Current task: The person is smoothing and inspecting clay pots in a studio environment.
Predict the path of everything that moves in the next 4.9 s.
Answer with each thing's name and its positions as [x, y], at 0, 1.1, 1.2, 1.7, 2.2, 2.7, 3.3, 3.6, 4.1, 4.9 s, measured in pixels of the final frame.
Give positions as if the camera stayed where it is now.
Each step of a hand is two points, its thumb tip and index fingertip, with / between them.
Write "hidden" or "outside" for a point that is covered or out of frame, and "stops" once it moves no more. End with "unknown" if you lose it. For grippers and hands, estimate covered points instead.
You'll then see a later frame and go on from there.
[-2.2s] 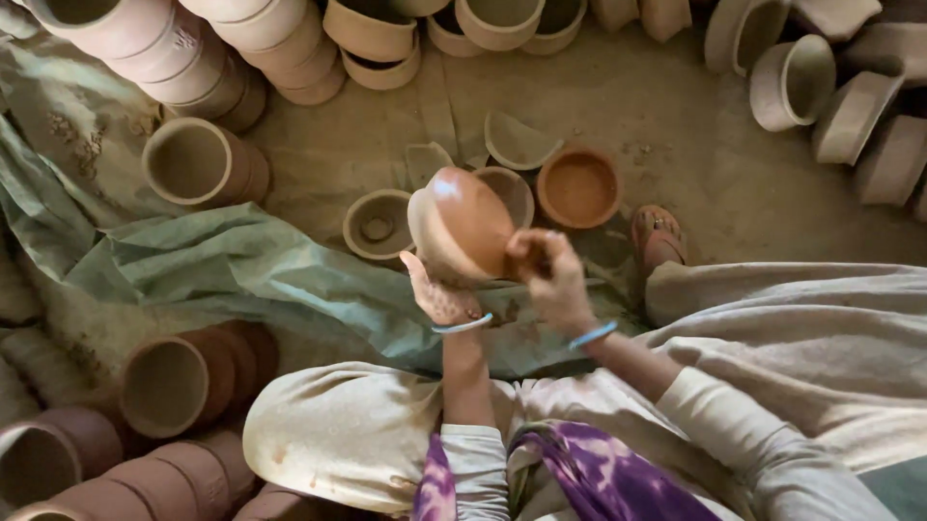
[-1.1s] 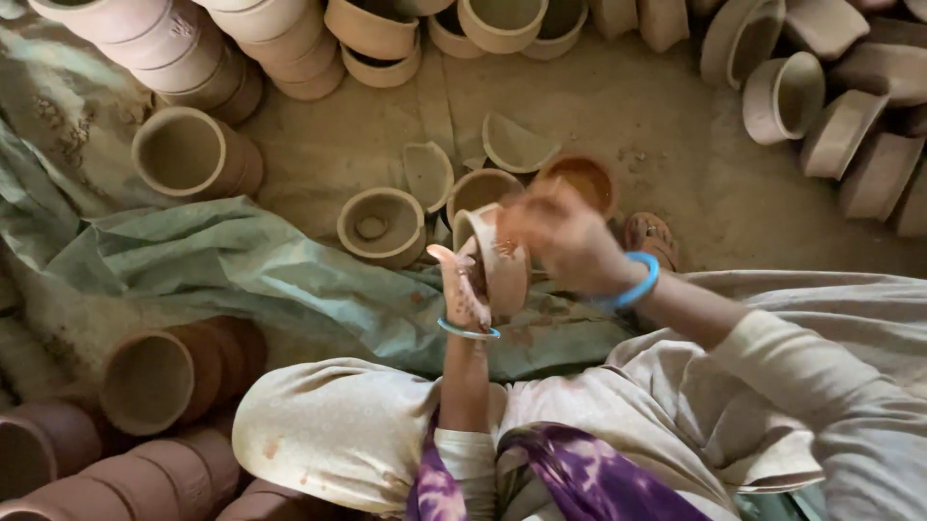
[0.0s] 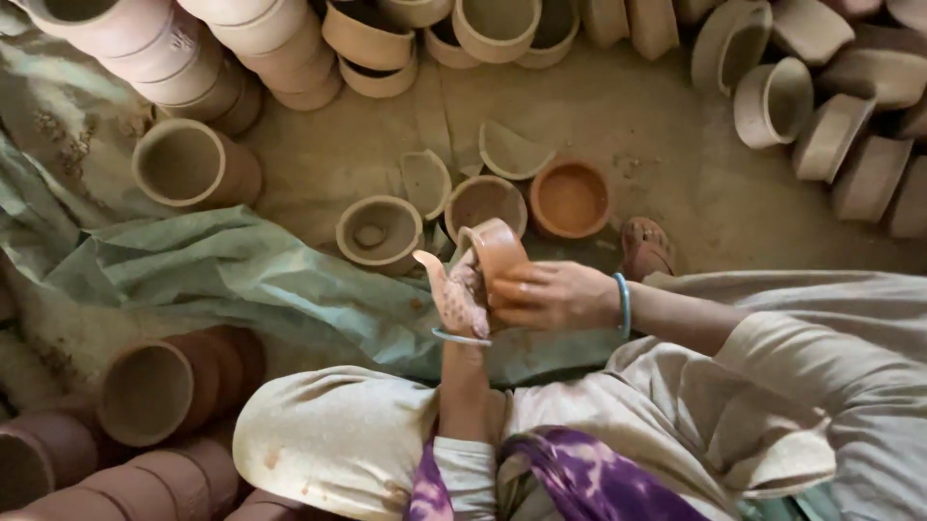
shallow clay pot: [492, 263] [496, 254] [497, 249] [495, 245] [496, 250] [494, 246] [481, 259] [485, 276] [478, 263] [463, 216]
small slip-soaked orange cloth: [503, 294] [506, 215] [508, 199] [505, 202] [506, 204] [503, 211] [496, 256] [493, 226] [496, 303] [558, 158]
left hand: [417, 256]/[496, 233] [427, 261]/[495, 250] [424, 259]/[493, 259] [421, 259]/[489, 264] [429, 256]/[494, 256] [411, 259]/[489, 258] [420, 262]/[478, 250] [413, 273]/[466, 258] [406, 268]/[470, 250] [455, 190]/[462, 190]
right hand: [531, 307]/[498, 302] [524, 241]/[499, 237] [522, 224]/[499, 220] [528, 227]/[494, 224] [525, 230]/[494, 224] [524, 243]/[492, 234] [519, 285]/[484, 270] [508, 252]/[484, 236] [515, 316]/[488, 306] [564, 166]/[557, 143]

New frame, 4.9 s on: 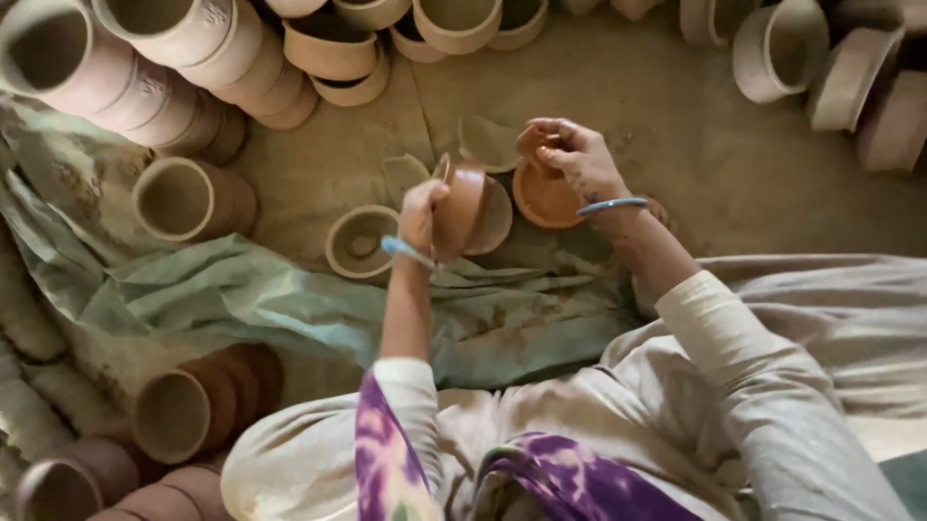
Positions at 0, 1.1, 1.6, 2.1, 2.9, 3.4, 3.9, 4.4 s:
shallow clay pot: [458, 211] [481, 205] [447, 216] stops
small slip-soaked orange cloth: [533, 145] [493, 158] [409, 210] [428, 180] [468, 205] [395, 193] [474, 233] [387, 250]
left hand: [437, 191]/[447, 189] [490, 257]/[493, 238] [287, 287]/[285, 256] [258, 296]/[255, 267] [261, 292]/[261, 263] [263, 293]/[261, 264] [264, 299]/[263, 269] [276, 296]/[279, 267]
right hand: [539, 153]/[530, 129] [504, 164]/[498, 144] [411, 218]/[406, 202] [443, 199]/[422, 192] [475, 212]/[463, 205] [393, 203]/[392, 184] [484, 239]/[465, 238] [402, 265]/[388, 261]

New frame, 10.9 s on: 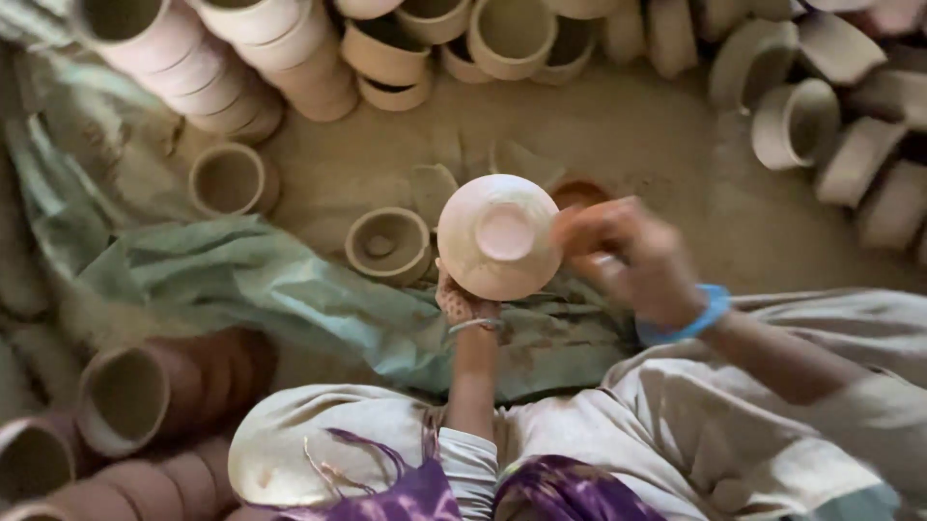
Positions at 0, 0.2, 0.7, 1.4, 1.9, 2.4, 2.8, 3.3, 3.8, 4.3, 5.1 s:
shallow clay pot: [500, 237] [504, 243] [468, 236] [453, 236] [452, 236] [451, 232] [464, 234] [476, 228] [464, 229] [452, 225] [466, 243]
small slip-soaked orange cloth: [571, 232] [515, 243] [485, 200] [564, 208] [543, 203] [489, 227] [500, 177] [486, 286] [519, 190] [499, 226] [469, 185]
left hand: [439, 261]/[458, 239] [440, 258]/[467, 236] [406, 257]/[428, 232] [396, 263]/[417, 238] [395, 260]/[416, 236] [390, 257]/[410, 230] [402, 251]/[429, 225] [413, 247]/[441, 227] [402, 251]/[427, 225] [399, 264]/[414, 239] [402, 257]/[427, 228]
right hand: [578, 258]/[572, 234] [525, 264]/[504, 253] [494, 207]/[481, 188] [560, 224]/[561, 213] [544, 209]/[544, 186] [494, 238]/[487, 213] [495, 184]/[490, 159] [503, 309]/[467, 294] [515, 195]/[505, 184] [496, 232]/[481, 216] [508, 197]/[464, 189]

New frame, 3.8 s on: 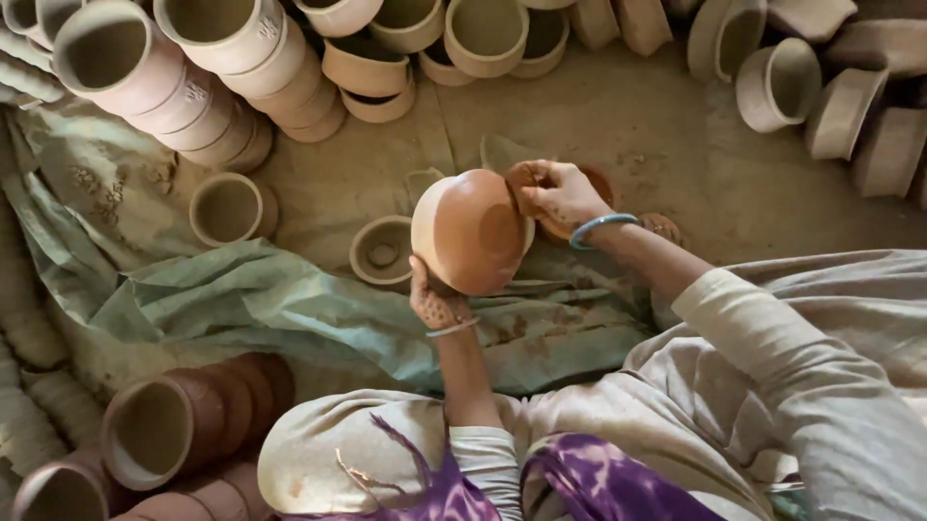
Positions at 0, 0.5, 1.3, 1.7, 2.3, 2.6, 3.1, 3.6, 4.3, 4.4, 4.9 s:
shallow clay pot: [469, 232] [456, 229] [473, 245] [442, 226] [466, 220] [442, 224] [462, 230] [463, 225] [498, 249] stops
small slip-soaked orange cloth: [521, 185] [506, 224] [472, 185] [493, 269] [521, 193] [459, 250] [560, 201] [562, 194] [506, 212] [507, 213] [531, 171]
left hand: [409, 260]/[431, 232] [407, 274]/[420, 247] [410, 266]/[432, 234] [410, 259]/[435, 228] [407, 264]/[422, 235] [418, 272]/[440, 241] [426, 255]/[450, 229] [428, 249]/[452, 220] [431, 236]/[494, 209] [434, 237]/[496, 211] [444, 238]/[506, 216]
right hand: [518, 191]/[506, 181] [504, 231]/[486, 216] [513, 193]/[468, 190] [511, 279]/[494, 266] [524, 195]/[512, 175] [477, 251]/[463, 238] [558, 205]/[555, 195] [558, 210]/[557, 191] [513, 219]/[514, 194] [513, 218]/[511, 196] [526, 198]/[522, 174]

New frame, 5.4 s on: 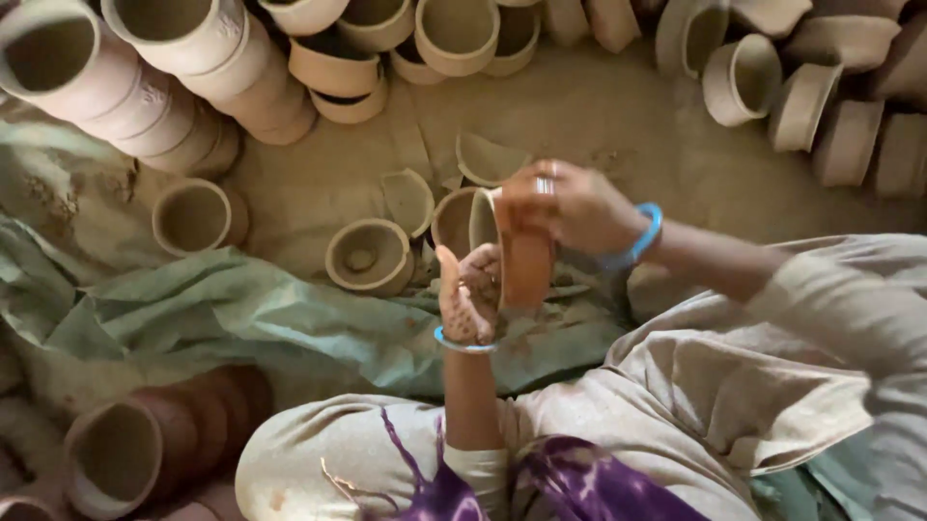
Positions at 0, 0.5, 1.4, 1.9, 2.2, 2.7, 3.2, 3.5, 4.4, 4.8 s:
shallow clay pot: [514, 249] [514, 250] [502, 243] [500, 245] [500, 268] [500, 274] [501, 270] [503, 262] stops
small slip-soaked orange cloth: [517, 207] [526, 227] [521, 213] [520, 209] [511, 302] [516, 308] [513, 303] [525, 240] [518, 216] [511, 276]
left hand: [435, 253]/[507, 248] [429, 259]/[488, 253] [427, 254]/[491, 260] [424, 265]/[485, 271] [420, 255]/[503, 231] [414, 253]/[496, 237] [420, 254]/[504, 237] [424, 257]/[502, 244] [426, 266]/[504, 244] [413, 259]/[497, 236]
right hand: [536, 230]/[502, 211] [538, 248]/[512, 233] [538, 249]/[508, 225] [542, 244]/[506, 225] [535, 304]/[509, 298] [540, 284]/[510, 288] [535, 321]/[508, 309] [545, 260]/[509, 247] [526, 246]/[503, 224] [530, 287]/[502, 278]

